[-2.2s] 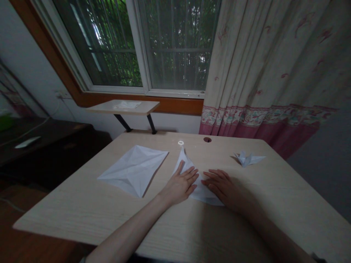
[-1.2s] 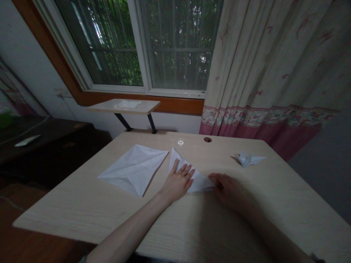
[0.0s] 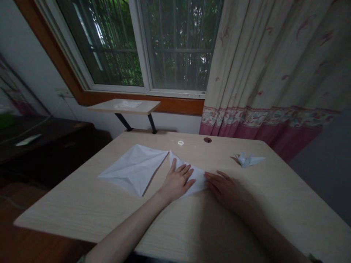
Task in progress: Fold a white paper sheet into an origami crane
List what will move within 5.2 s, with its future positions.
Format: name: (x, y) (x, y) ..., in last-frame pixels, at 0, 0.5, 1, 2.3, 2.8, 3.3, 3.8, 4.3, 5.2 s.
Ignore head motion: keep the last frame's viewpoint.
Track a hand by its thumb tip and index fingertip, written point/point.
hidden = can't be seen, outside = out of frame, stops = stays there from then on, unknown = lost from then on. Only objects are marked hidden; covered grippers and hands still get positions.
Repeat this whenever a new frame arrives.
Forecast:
white origami paper sheet: (192, 179) (200, 181) (200, 179) (202, 180) (202, 179) (202, 180) (202, 180) (202, 180) (206, 176)
left hand: (195, 180)/(195, 171) (198, 184)/(200, 179) (182, 171)/(190, 161) (179, 163)/(179, 161) (180, 166)/(186, 161) (194, 180)/(199, 173) (197, 187)/(199, 172) (198, 194)/(197, 172) (194, 179)/(195, 177)
right hand: (211, 184)/(203, 178) (213, 181)/(207, 174) (216, 181)/(209, 171) (225, 185)/(210, 172) (218, 180)/(210, 171) (209, 187)/(205, 174) (209, 187)/(205, 173) (208, 185)/(208, 170) (217, 175)/(215, 166)

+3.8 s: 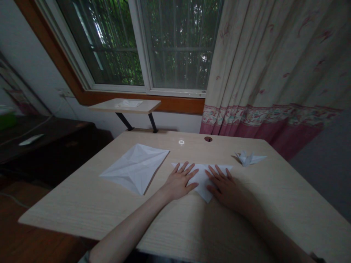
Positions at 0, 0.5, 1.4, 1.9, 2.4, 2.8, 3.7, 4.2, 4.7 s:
white origami paper sheet: (202, 178) (203, 178) (207, 175) (207, 175) (208, 175) (202, 174) (200, 168) (204, 170) (204, 167)
left hand: (198, 185)/(200, 171) (198, 192)/(198, 171) (195, 178)/(196, 176) (193, 176)/(193, 175) (192, 172)/(193, 171) (190, 169)/(191, 167) (183, 167)/(187, 163) (181, 170)/(190, 165) (187, 171)/(191, 169)
right hand: (209, 186)/(205, 172) (209, 183)/(209, 169) (218, 173)/(216, 165) (223, 171)/(220, 161) (224, 170)/(225, 158) (215, 182)/(208, 173) (219, 174)/(217, 165) (229, 175)/(220, 168) (213, 186)/(206, 174)

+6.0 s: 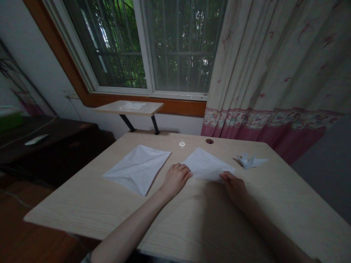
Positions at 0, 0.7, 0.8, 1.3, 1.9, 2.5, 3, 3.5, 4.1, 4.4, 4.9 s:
white origami paper sheet: (206, 166) (206, 166) (205, 166) (204, 166) (201, 168) stops
left hand: (192, 174)/(190, 174) (194, 179)/(191, 184) (194, 179)/(191, 185) (195, 183)/(193, 188) (193, 177)/(195, 176) (196, 183)/(199, 183) (196, 185)/(203, 183) (193, 185)/(205, 183) (197, 187)/(204, 183) stops
right hand: (222, 174)/(218, 177) (223, 172)/(226, 162) (223, 173)/(226, 164) (214, 185)/(204, 181) (214, 183)/(205, 179) (213, 185)/(205, 184) (213, 186)/(205, 183) (215, 182)/(209, 179) (217, 180)/(216, 182) (217, 182)/(215, 183) (215, 184)/(214, 187)

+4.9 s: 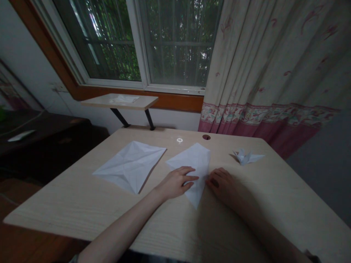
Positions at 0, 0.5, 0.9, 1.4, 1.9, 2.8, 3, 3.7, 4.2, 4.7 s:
right hand: (210, 180)/(210, 183) (208, 184)/(206, 186) (206, 192)/(205, 197) (202, 200)/(204, 204) (200, 208)/(204, 211) (216, 174)/(212, 177) (216, 175)/(212, 177) (214, 176)/(211, 177) (216, 180)/(207, 175) (211, 179)/(208, 178)

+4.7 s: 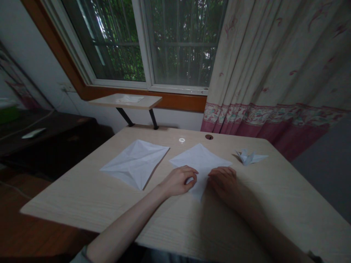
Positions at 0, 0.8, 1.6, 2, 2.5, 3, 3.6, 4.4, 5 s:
left hand: (195, 181)/(198, 182) (196, 174)/(196, 170) (189, 171)/(197, 165) (197, 180)/(203, 176) (197, 183)/(204, 177) (195, 178)/(201, 175) (191, 176)/(197, 171) (194, 180)/(199, 177) (191, 174)/(195, 173)
right hand: (214, 178)/(210, 177) (214, 175)/(211, 174) (214, 175)/(209, 173) (215, 177)/(209, 171) (213, 178)/(209, 168) (213, 178)/(208, 170) (211, 179)/(208, 178) (211, 182)/(204, 179) (208, 184)/(201, 178)

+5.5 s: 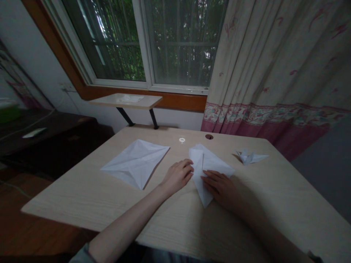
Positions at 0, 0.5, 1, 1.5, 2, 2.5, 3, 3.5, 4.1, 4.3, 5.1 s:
left hand: (192, 173)/(193, 172) (192, 173)/(192, 174) (193, 177)/(193, 177) (195, 184)/(191, 181) (197, 191)/(189, 187) (200, 201)/(189, 196) (202, 207)/(190, 199) (204, 211)/(190, 199) (197, 180)/(197, 181) stops

